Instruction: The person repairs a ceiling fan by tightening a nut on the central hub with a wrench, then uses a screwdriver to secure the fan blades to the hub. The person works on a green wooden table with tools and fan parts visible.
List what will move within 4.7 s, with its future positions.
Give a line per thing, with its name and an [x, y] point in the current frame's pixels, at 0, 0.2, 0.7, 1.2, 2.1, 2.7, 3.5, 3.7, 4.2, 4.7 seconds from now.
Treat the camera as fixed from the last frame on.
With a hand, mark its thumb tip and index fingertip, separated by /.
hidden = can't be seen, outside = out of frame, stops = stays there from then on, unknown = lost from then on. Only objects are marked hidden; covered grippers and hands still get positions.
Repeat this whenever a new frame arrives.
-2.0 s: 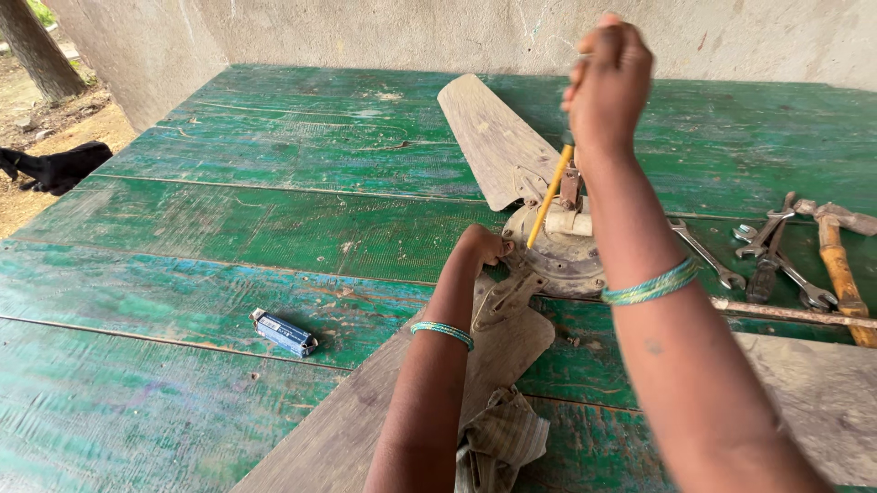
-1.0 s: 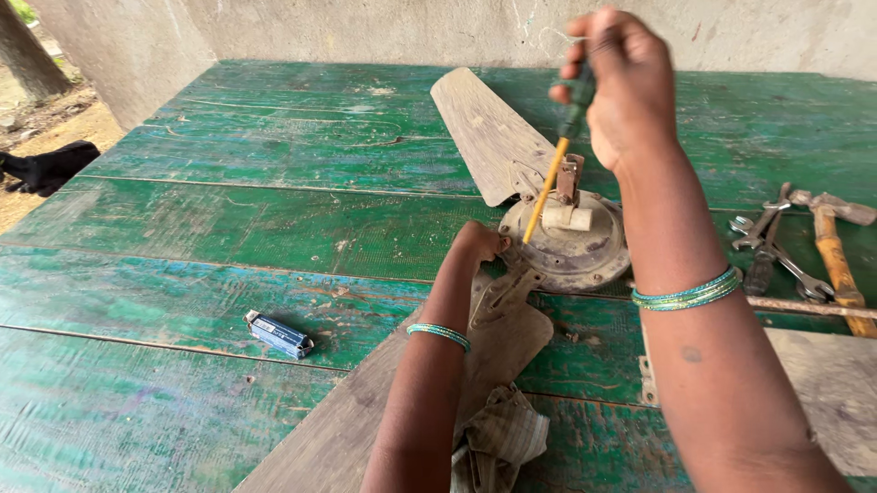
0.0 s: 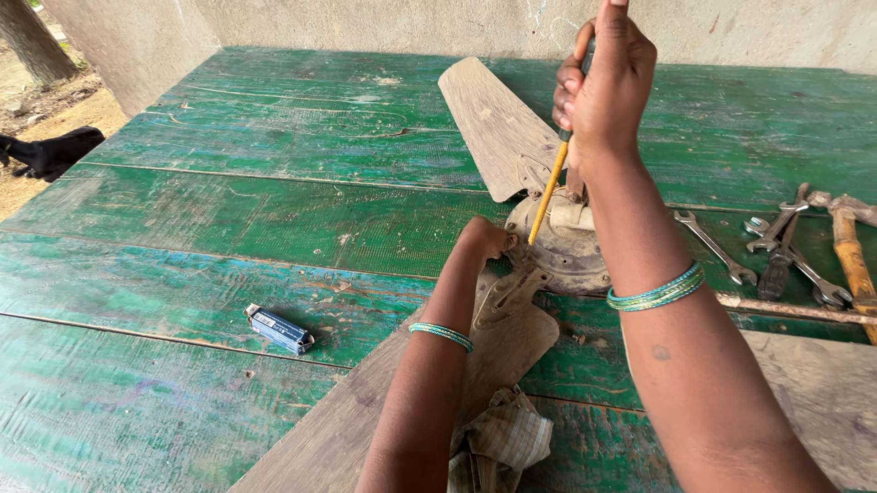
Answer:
screwdriver with green handle and yellow shaft: [563, 145] [547, 149] [539, 156] [547, 167] [552, 167] [574, 150] [562, 158] [562, 158] [562, 153] [564, 150]
right hand: [622, 4]/[584, 60] [566, 25]/[554, 79] [546, 39]/[542, 87] [564, 53]/[568, 99] [570, 35]/[564, 100] [602, 28]/[601, 82] [590, 37]/[589, 86] [585, 40]/[584, 88] [586, 36]/[583, 81] [583, 28]/[585, 73]

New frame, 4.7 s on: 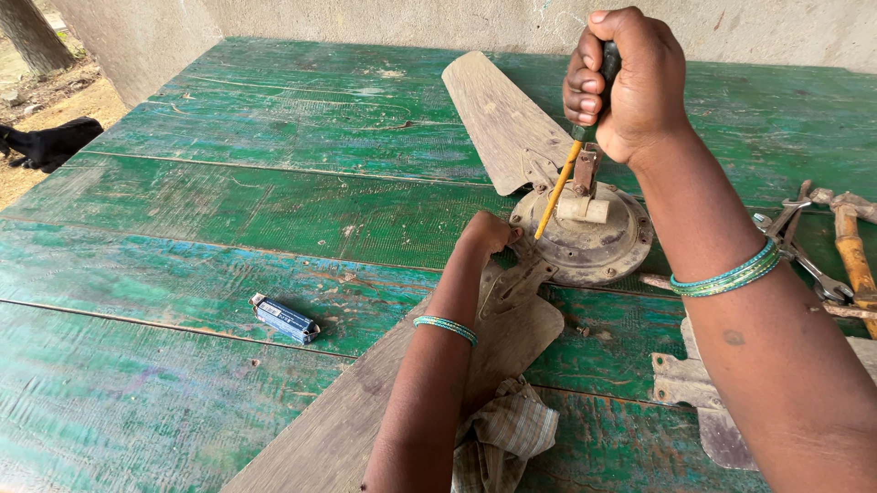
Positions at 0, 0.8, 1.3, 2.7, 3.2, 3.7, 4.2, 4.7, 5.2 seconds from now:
screwdriver with green handle and yellow shaft: [577, 144] [564, 134] [545, 153] [561, 164] [590, 163] [605, 182] [596, 205] [624, 191] [612, 192]
left hand: [523, 234]/[495, 244] [525, 235]/[502, 246] [518, 231]/[499, 241] [507, 241]/[498, 248] [505, 247]/[495, 251] [496, 255]/[493, 251] [494, 257]/[490, 255] [511, 250]/[492, 255] [493, 259]/[490, 255]
right hand: [601, 19]/[600, 65] [589, 6]/[577, 56] [555, 45]/[566, 90] [588, 60]/[591, 111] [658, 48]/[623, 76] [663, 89]/[638, 110] [642, 134]/[617, 162] [716, 87]/[682, 147] [689, 87]/[660, 145]

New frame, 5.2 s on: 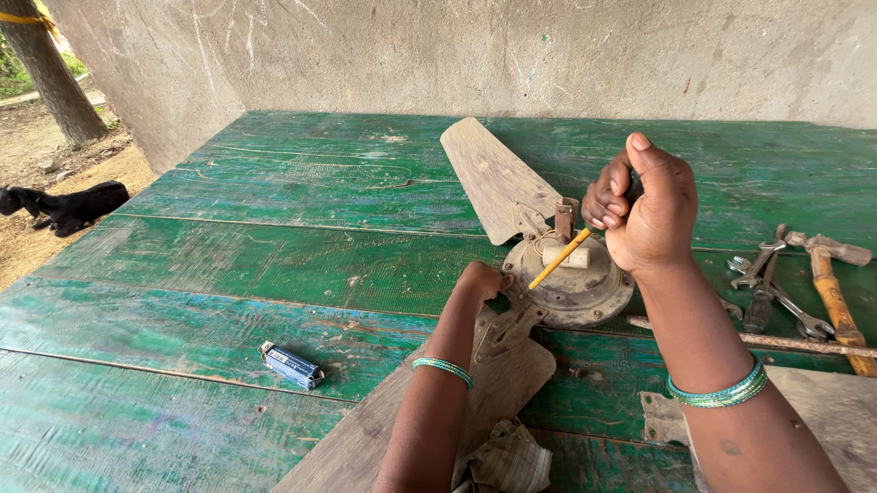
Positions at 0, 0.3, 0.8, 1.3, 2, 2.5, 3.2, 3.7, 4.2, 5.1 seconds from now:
screwdriver with green handle and yellow shaft: [586, 231] [581, 230] [575, 229] [578, 228] [580, 225] [572, 222] [554, 214] [555, 215] [550, 202] [551, 206]
left hand: [492, 298]/[489, 295] [495, 298]/[490, 294] [507, 293]/[493, 294] [508, 291]/[491, 295] [505, 291]/[490, 293] [513, 281]/[489, 291] [507, 288]/[490, 293] [513, 283]/[491, 291] [517, 278]/[495, 289] [518, 277]/[494, 286]
right hand: [642, 141]/[625, 189] [627, 142]/[615, 190] [614, 144]/[607, 188] [618, 141]/[609, 185] [623, 138]/[612, 181] [606, 132]/[601, 175] [573, 122]/[574, 166] [574, 125]/[574, 168] [558, 110]/[564, 147] [571, 114]/[568, 144]

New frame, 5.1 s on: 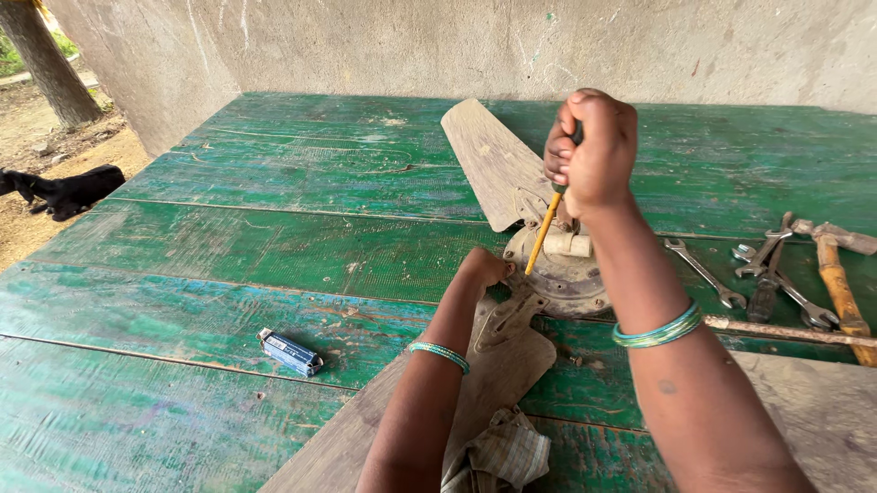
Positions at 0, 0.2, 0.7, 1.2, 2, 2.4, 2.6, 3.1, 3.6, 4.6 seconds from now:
screwdriver with green handle and yellow shaft: [556, 196] [564, 202] [588, 197] [565, 203] [568, 196] [572, 207] [570, 205] [568, 203] [541, 192] [558, 198]
right hand: [579, 100]/[576, 131] [595, 111]/[592, 144] [636, 107]/[624, 114] [603, 110]/[593, 138] [599, 89]/[596, 136] [604, 107]/[605, 148] [605, 101]/[602, 142] [599, 99]/[595, 139] [575, 58]/[554, 117] [581, 98]/[599, 140]

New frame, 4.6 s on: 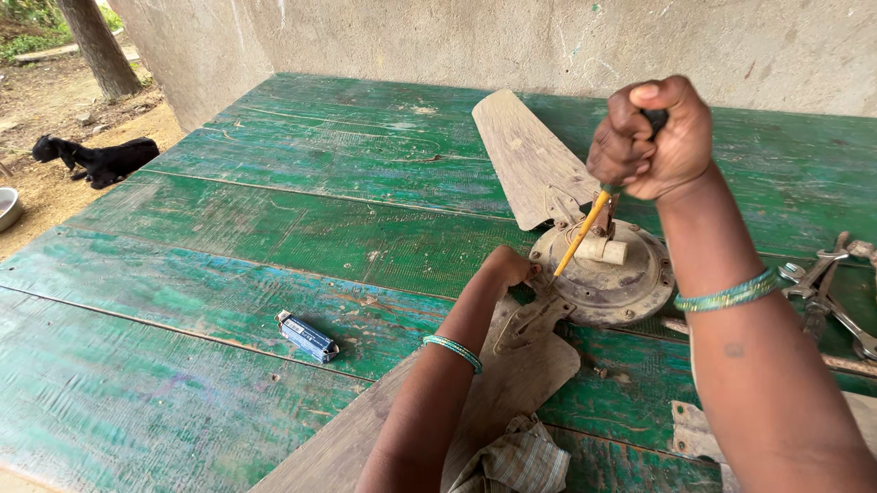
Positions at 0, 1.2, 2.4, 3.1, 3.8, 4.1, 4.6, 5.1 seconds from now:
screwdriver with green handle and yellow shaft: [604, 196] [613, 178] [601, 183] [586, 177] [546, 197] [566, 182] [587, 182] [595, 192]
right hand: [641, 90]/[655, 136] [697, 54]/[644, 112] [612, 84]/[628, 103] [590, 70]/[604, 94] [547, 105]/[553, 144] [573, 87]/[569, 93] [612, 67]/[611, 91] [601, 85]/[612, 107]

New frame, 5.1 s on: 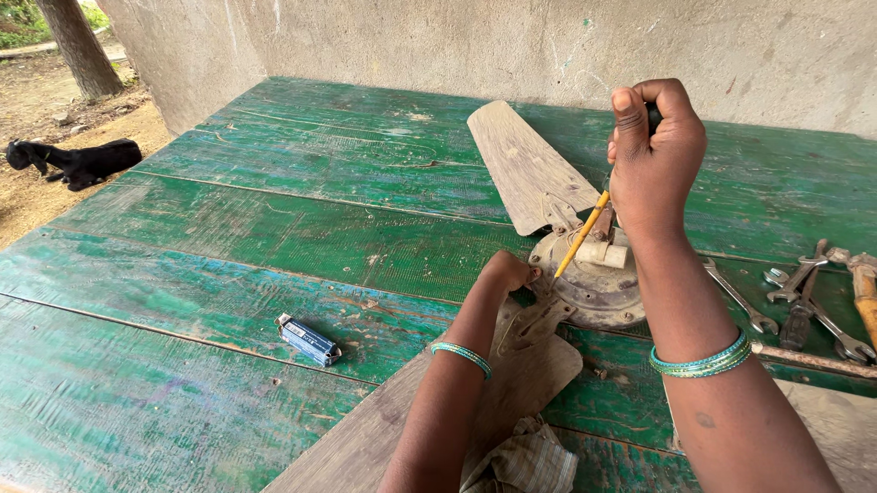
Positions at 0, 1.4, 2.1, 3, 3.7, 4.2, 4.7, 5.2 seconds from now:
screwdriver with green handle and yellow shaft: [606, 196] [553, 190] [563, 224] [613, 198] [615, 196] [614, 207] stops
left hand: [545, 274]/[519, 288] [540, 273]/[519, 282] [539, 274]/[519, 285] [553, 287]/[572, 245] [590, 223]/[601, 198] [609, 225]/[601, 224] stops
right hand: [614, 92]/[623, 113] [546, 99]/[530, 113] [569, 133]/[563, 182] [694, 84]/[638, 134] [711, 88]/[652, 121] [646, 103]/[631, 147] [649, 101]/[641, 155] [654, 82]/[632, 132]

